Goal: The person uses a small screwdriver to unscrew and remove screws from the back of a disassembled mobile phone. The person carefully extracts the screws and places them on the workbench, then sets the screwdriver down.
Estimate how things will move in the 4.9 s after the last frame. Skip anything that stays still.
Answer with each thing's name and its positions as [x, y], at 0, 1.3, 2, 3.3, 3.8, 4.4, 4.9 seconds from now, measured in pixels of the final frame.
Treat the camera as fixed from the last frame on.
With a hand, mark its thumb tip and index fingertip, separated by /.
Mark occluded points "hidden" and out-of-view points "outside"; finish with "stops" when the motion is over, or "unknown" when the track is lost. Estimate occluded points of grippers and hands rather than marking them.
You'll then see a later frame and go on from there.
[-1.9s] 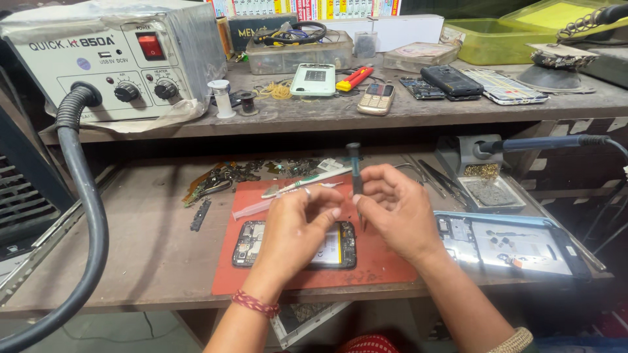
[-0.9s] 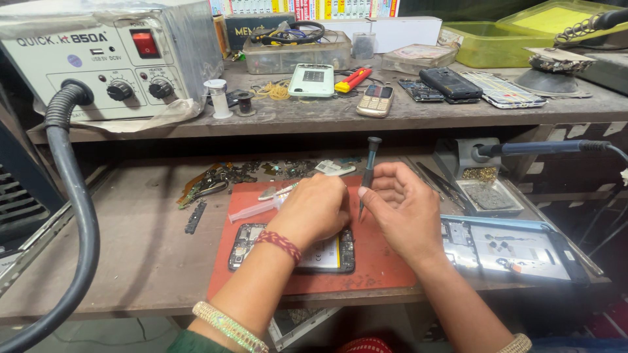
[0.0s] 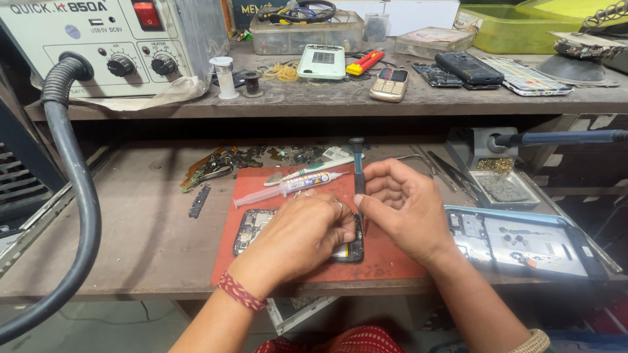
left hand: [351, 236]/[340, 233] [342, 238]/[351, 241] [349, 237]/[348, 233] [355, 242]/[350, 237] [352, 240]/[350, 237] [348, 238]/[350, 231] [346, 234]/[350, 239]

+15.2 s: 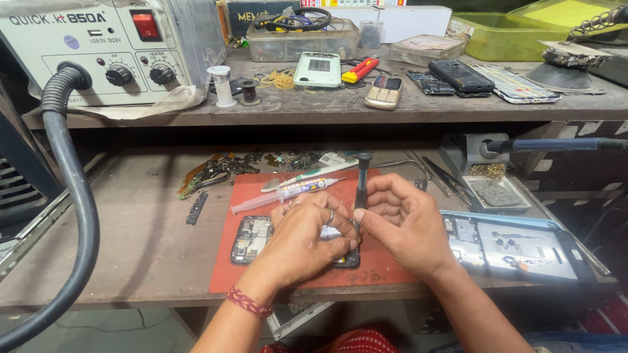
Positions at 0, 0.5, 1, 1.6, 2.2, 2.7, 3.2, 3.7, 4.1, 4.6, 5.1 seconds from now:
left hand: [352, 248]/[353, 245] [353, 246]/[352, 243] [353, 248]/[353, 244] [352, 247]/[350, 241] [351, 246]/[349, 241] [352, 247]/[351, 242] [356, 201]/[349, 178] [365, 196]/[355, 187] [359, 206]/[351, 203] [355, 206]/[353, 193] [331, 206]/[335, 200]

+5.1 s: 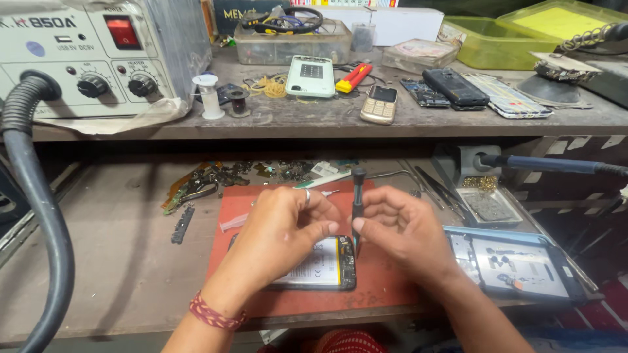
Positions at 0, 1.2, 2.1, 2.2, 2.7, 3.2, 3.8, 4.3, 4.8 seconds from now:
small black and teal screwdriver: [357, 210] [361, 181] [358, 184] [356, 190] [364, 203] [364, 210] [355, 199] [357, 194] [358, 184]
left hand: [329, 229]/[333, 222] [318, 208]/[334, 207] [331, 224]/[334, 222] [338, 233]/[335, 228] [341, 264]/[342, 263] [336, 275]/[339, 274] [330, 235]/[330, 225] [330, 223]/[328, 217] [328, 208]/[328, 207]
right hand: [358, 225]/[358, 208] [357, 194]/[363, 181] [354, 200]/[358, 185] [354, 204]/[356, 189] [362, 218]/[363, 203] [361, 226]/[362, 208] [353, 213]/[356, 198] [355, 207]/[359, 192] [357, 200]/[347, 187]

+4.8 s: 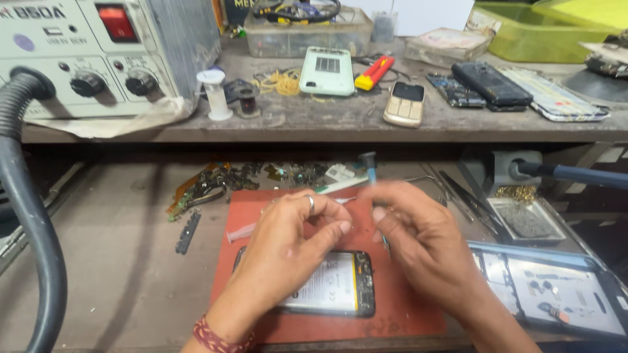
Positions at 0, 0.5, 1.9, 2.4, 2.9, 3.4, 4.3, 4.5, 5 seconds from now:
small black and teal screwdriver: [377, 199] [367, 200] [365, 198] [371, 217] [373, 236] [378, 253] [375, 267] [373, 269] [370, 270]
left hand: [343, 227]/[342, 224] [340, 227]/[341, 229] [325, 224]/[343, 219] [330, 316]/[334, 258] [328, 319]/[338, 242] [330, 319]/[337, 242] [332, 320]/[330, 244] [331, 320]/[328, 236] [329, 319]/[328, 237]
right hand: [376, 218]/[364, 203] [349, 234]/[348, 213] [351, 226]/[355, 218] [357, 245]/[357, 234] [366, 275]/[369, 266] [384, 299]/[376, 286] [382, 317]/[365, 299] stops

